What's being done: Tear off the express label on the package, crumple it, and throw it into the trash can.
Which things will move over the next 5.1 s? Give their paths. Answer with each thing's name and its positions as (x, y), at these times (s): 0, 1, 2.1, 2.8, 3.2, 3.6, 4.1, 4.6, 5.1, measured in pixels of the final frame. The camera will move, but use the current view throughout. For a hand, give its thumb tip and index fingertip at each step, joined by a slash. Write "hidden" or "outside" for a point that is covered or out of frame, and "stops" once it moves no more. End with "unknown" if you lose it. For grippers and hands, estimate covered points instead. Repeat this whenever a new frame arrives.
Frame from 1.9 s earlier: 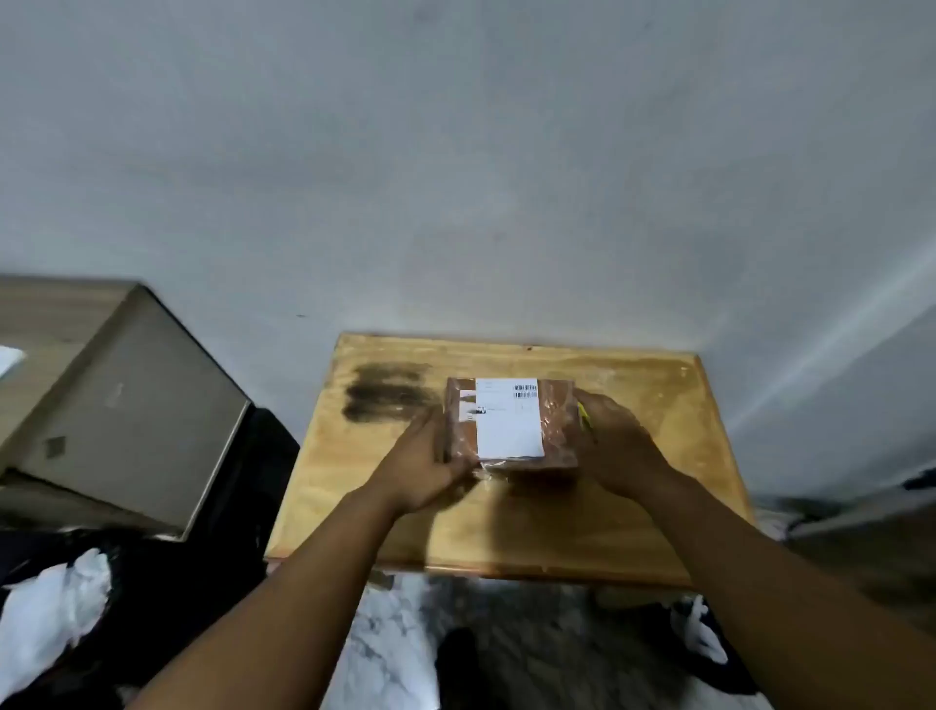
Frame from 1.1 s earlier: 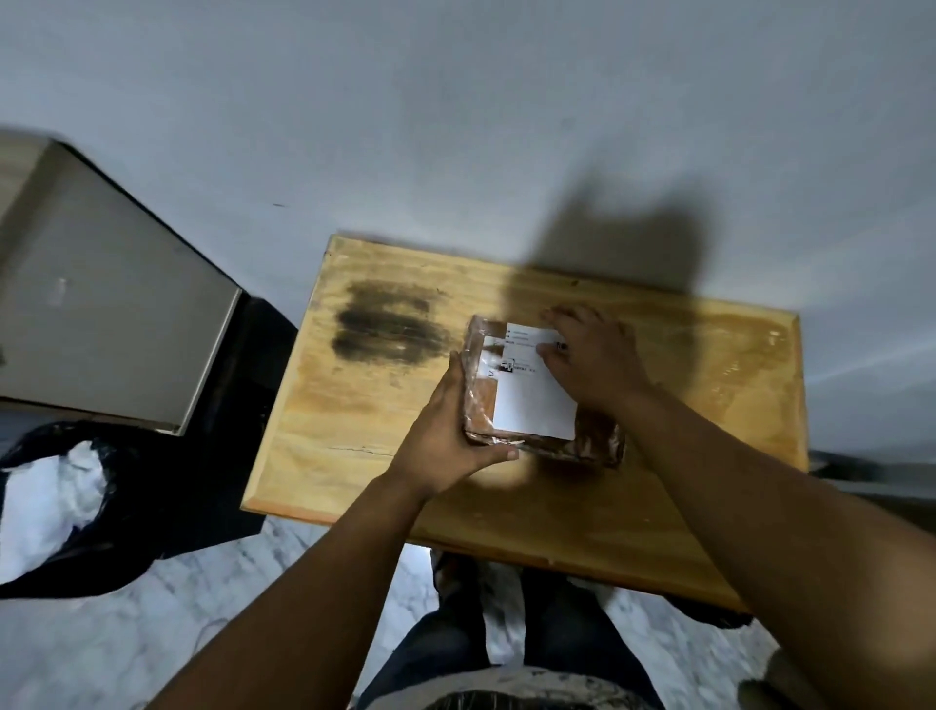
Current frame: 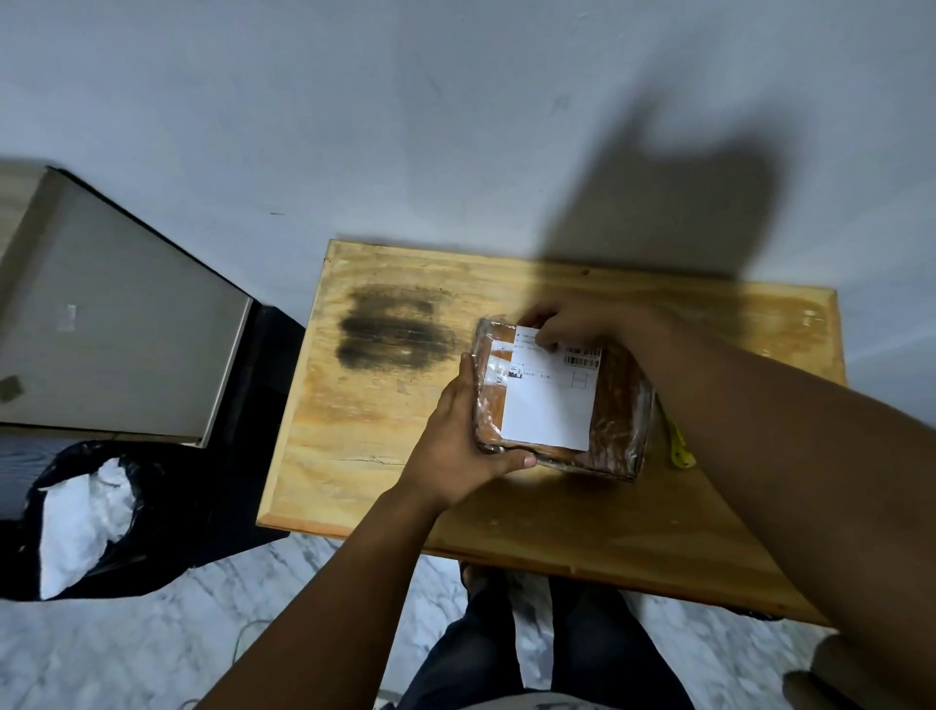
left hand: (534, 456)/(462, 348) (540, 459)/(463, 349) (545, 445)/(461, 348) (547, 436)/(461, 348) (549, 434)/(462, 347) (551, 436)/(464, 347) (552, 432)/(461, 347) (548, 439)/(460, 347) (553, 441)/(467, 345)
right hand: (544, 345)/(517, 340) (527, 312)/(534, 328) (541, 326)/(534, 322) (556, 332)/(546, 327) (558, 335)/(546, 331) (553, 319)/(548, 325) (583, 252)/(577, 257) (539, 326)/(536, 316) (559, 324)/(556, 326)

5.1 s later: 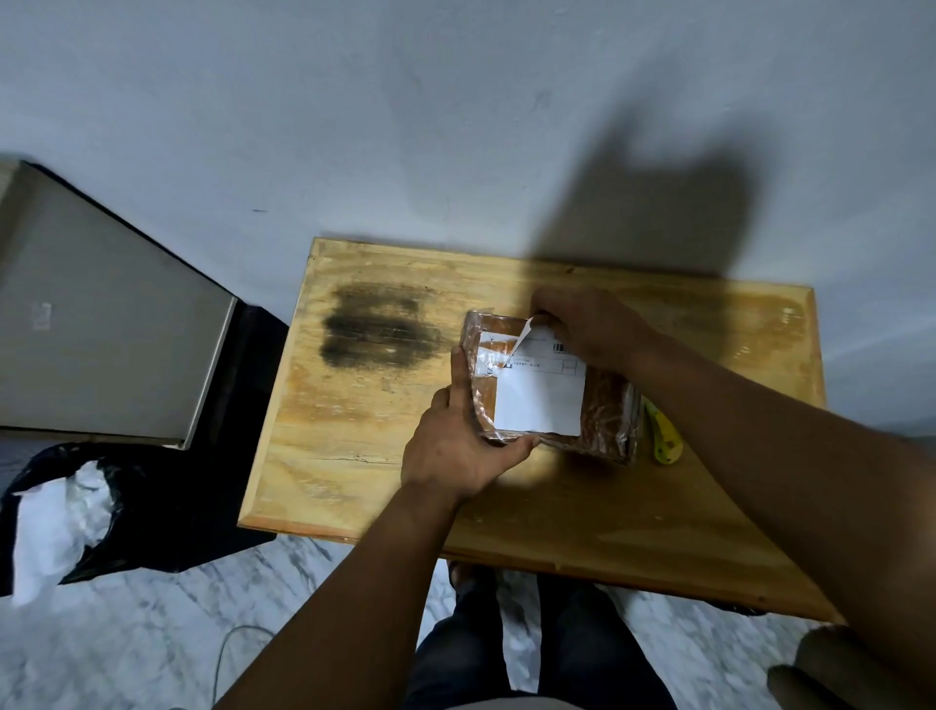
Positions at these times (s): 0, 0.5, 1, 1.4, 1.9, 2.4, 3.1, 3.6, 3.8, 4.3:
left hand: (536, 436)/(451, 341) (538, 441)/(457, 340) (554, 457)/(449, 348) (551, 467)/(452, 347) (557, 454)/(449, 347) (558, 453)/(452, 347) (558, 448)/(450, 347) (563, 438)/(446, 349) (571, 432)/(448, 346) (571, 432)/(447, 346)
right hand: (542, 321)/(539, 323) (540, 313)/(540, 316) (546, 317)/(550, 322) (547, 316)/(552, 321) (555, 314)/(555, 322) (567, 321)/(565, 326) (571, 320)/(572, 313) (571, 335)/(575, 332) (564, 347)/(568, 348) (562, 353)/(562, 351)

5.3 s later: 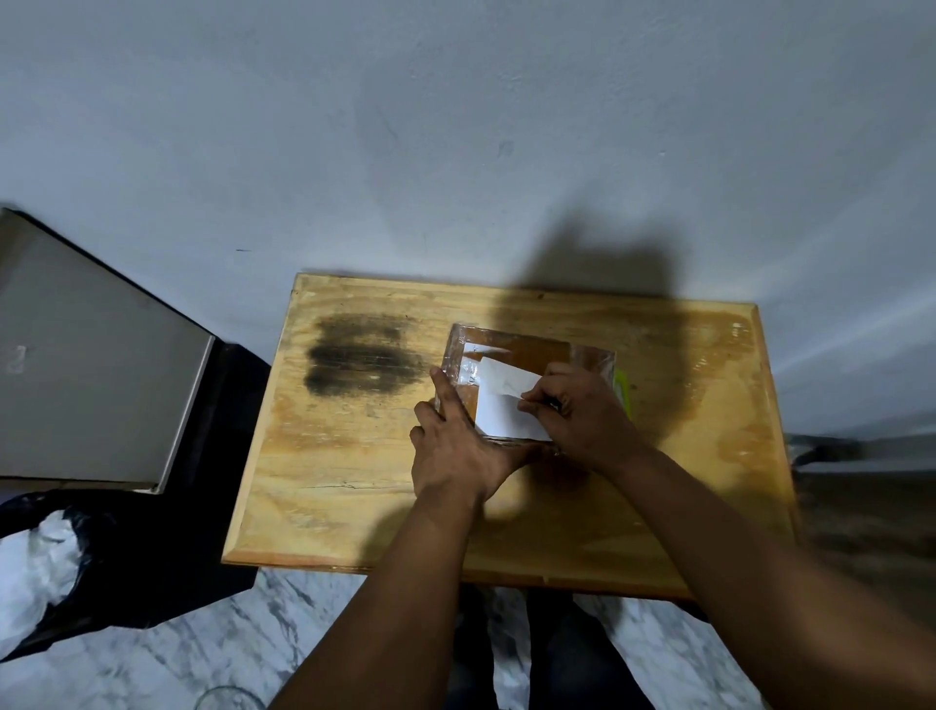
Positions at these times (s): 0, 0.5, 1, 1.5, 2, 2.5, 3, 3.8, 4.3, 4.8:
brown plastic-wrapped package: (525, 392) (523, 383) (512, 360) (513, 354) (509, 362) stops
white shipping label: (510, 400) (511, 404) (521, 421) (558, 450) (591, 400) (640, 421) (863, 539) outside outside outside
left hand: (549, 440)/(430, 368) (545, 432)/(429, 365) (506, 433)/(422, 352) (522, 405)/(424, 350) (529, 333)/(538, 347) (605, 421)/(603, 380) (867, 476)/(852, 499) outside outside outside
right hand: (525, 405)/(528, 408) (537, 416)/(536, 415) (566, 439)/(558, 430) (628, 420)/(631, 421) (627, 420)/(620, 397) (707, 401)/(706, 420) (915, 590)/outside outside outside outside

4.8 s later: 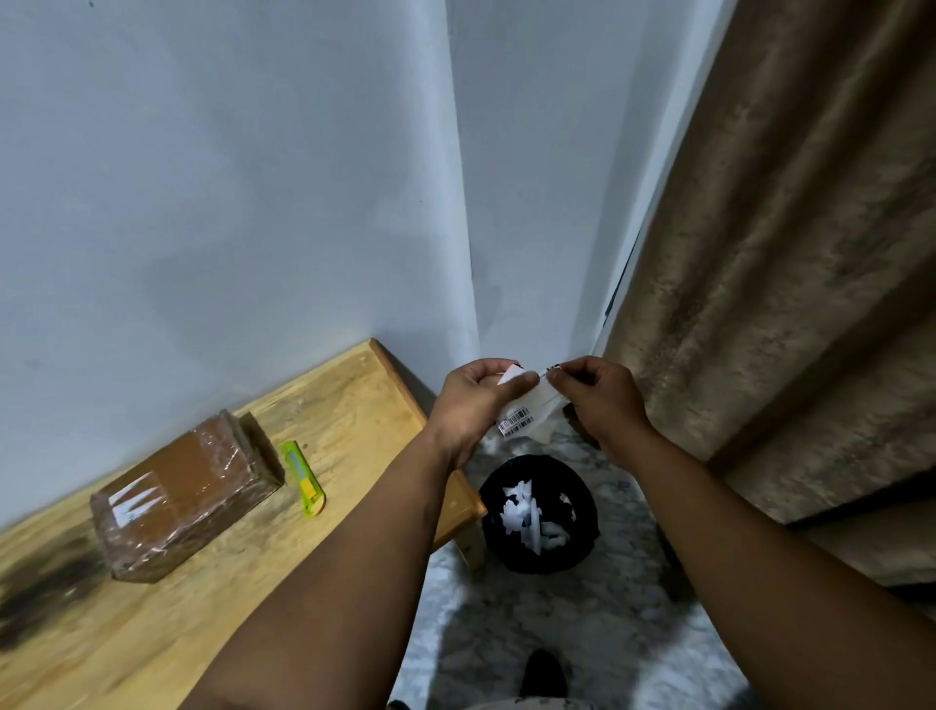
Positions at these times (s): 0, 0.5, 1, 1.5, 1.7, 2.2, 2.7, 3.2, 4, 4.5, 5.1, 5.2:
white shipping label: (525, 405) (519, 412) (510, 392) (471, 374) (509, 363) (525, 381) (520, 395) (532, 404) (544, 388) (545, 422) (562, 469) (563, 469)
left hand: (536, 378)/(523, 376) (520, 373)/(523, 382) (507, 359)/(506, 375) (445, 355)/(448, 361) (485, 354)/(481, 353) (518, 367)/(515, 372) (518, 368)/(525, 380) (524, 375)/(530, 397) (520, 386)/(535, 399) (533, 416)/(530, 411) (547, 466)/(543, 466) (548, 466)/(545, 464)
right hand: (550, 371)/(551, 376) (526, 380)/(526, 382) (527, 369)/(529, 373) (562, 351)/(563, 346) (539, 360)/(542, 342) (528, 369)/(531, 347) (529, 372)/(529, 374) (533, 373)/(536, 379) (560, 373)/(556, 359) (549, 419)/(558, 406) (572, 468)/(574, 461) (572, 469)/(577, 458)

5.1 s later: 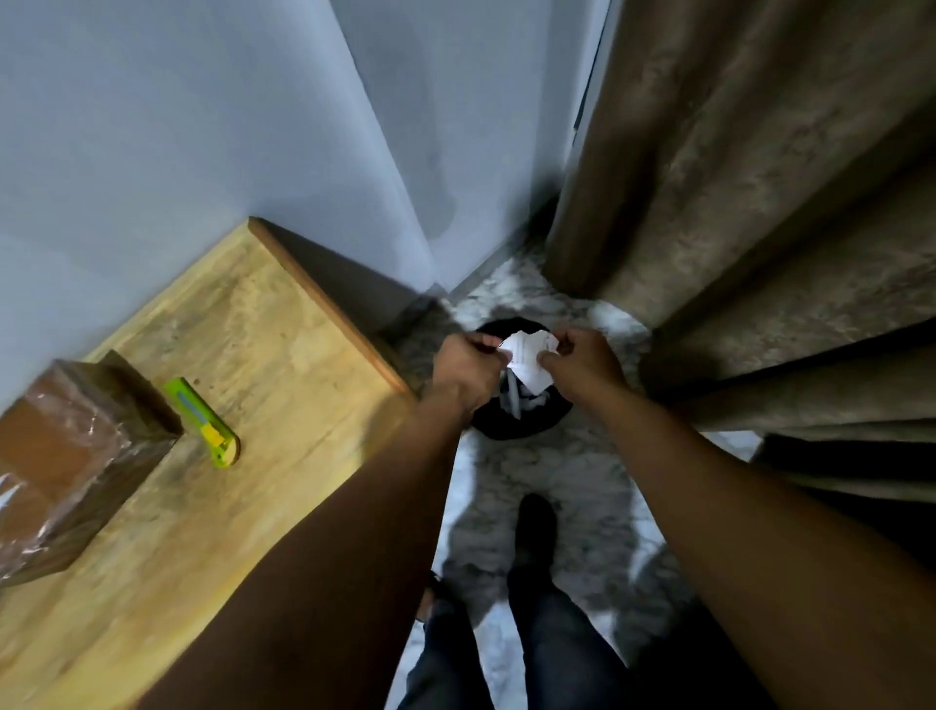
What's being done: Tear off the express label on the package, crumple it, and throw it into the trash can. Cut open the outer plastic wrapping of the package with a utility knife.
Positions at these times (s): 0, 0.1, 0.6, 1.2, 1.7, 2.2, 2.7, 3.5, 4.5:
brown plastic-wrapped package: (61, 466) (61, 466) (61, 466) (61, 466) (61, 466) (61, 466) (59, 460) (58, 508) (24, 527)
white shipping label: (528, 357) (529, 354) (527, 386) (527, 386) hidden hidden hidden hidden hidden
yellow-green utility knife: (203, 422) (203, 422) (203, 422) (203, 422) (203, 422) (203, 422) (206, 417) (126, 432) (63, 437)
left hand: (509, 354)/(504, 356) (511, 353)/(507, 350) (504, 360)/(502, 356) (378, 382)/(388, 384) (89, 523)/(99, 507) outside (40, 528)/outside (45, 583)/outside (34, 597)/outside
right hand: (540, 352)/(543, 341) (541, 353)/(546, 335) (535, 357)/(549, 335) (442, 365)/(442, 345) (221, 432)/(220, 412) (172, 447)/(174, 415) (212, 447)/(216, 401) (132, 452)/(130, 416) (46, 451)/(58, 417)

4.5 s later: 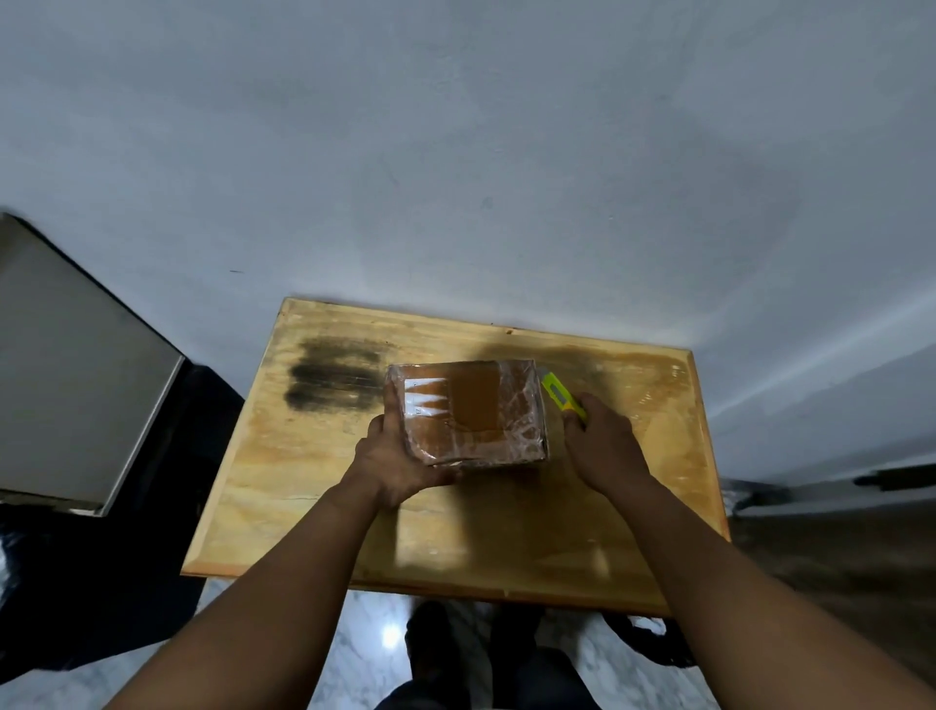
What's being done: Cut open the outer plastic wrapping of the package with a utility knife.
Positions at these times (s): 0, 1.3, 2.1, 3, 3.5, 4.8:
brown plastic-wrapped package: (468, 413) (465, 409) (463, 403) (464, 394) (467, 395) (471, 399)
yellow-green utility knife: (567, 401) (552, 434) (544, 402) (542, 384) (548, 382) (454, 401)
left hand: (468, 472)/(384, 369) (465, 461)/(384, 379) (470, 462)/(376, 383) (421, 418)/(392, 368) (448, 455)/(381, 356) (448, 461)/(409, 407)
right hand: (568, 406)/(569, 386) (562, 452)/(563, 443) (546, 413)/(548, 402) (541, 397)/(546, 388) (545, 395)/(550, 389) (454, 405)/(456, 404)

